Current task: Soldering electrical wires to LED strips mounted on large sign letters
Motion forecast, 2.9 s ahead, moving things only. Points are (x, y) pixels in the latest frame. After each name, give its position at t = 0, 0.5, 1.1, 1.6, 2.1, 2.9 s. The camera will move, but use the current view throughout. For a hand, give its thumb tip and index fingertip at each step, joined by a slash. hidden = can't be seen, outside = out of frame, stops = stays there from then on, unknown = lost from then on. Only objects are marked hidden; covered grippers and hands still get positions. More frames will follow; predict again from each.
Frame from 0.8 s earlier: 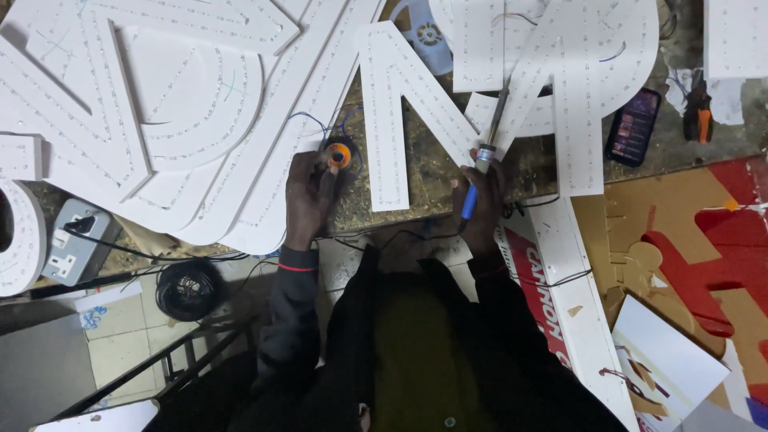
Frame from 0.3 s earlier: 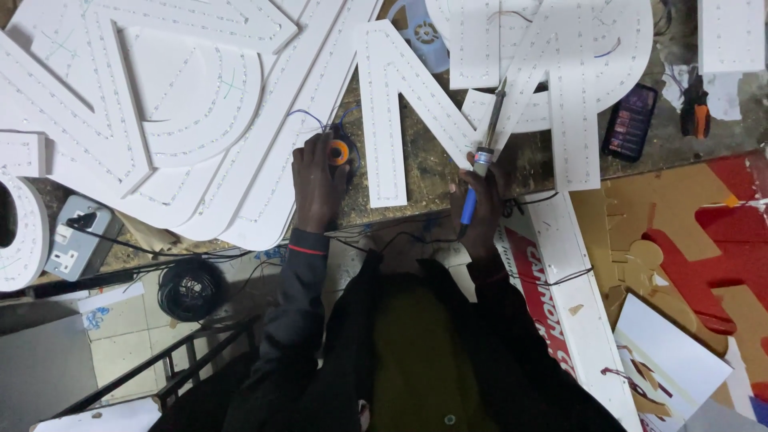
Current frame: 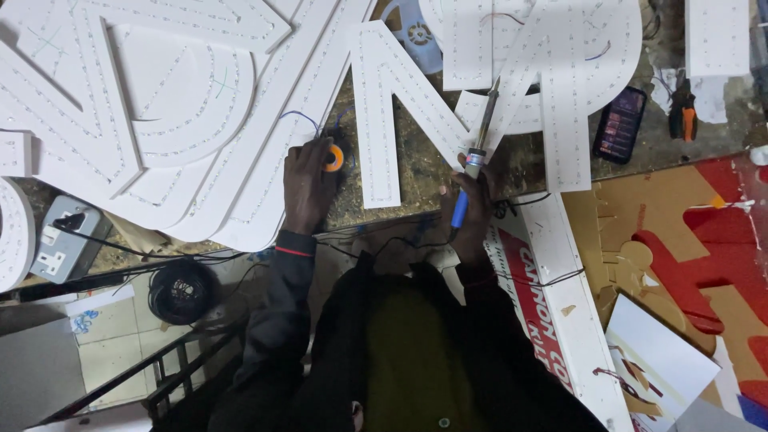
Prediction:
orange solder wire spool: (332, 157) (327, 174) (356, 179) (344, 172) (321, 185) (331, 170)
blue-handled soldering iron: (475, 160) (419, 148) (407, 131) (400, 139) (421, 124) (458, 135)
left hand: (341, 171)/(332, 141) (335, 180)/(317, 155) (363, 193)/(339, 154) (349, 183)/(349, 147) (344, 197)/(342, 175) (333, 181)/(342, 161)
right hand: (441, 186)/(447, 174) (391, 176)/(393, 164) (382, 168)/(383, 160) (398, 168)/(395, 168) (421, 165)/(418, 156) (452, 168)/(448, 163)

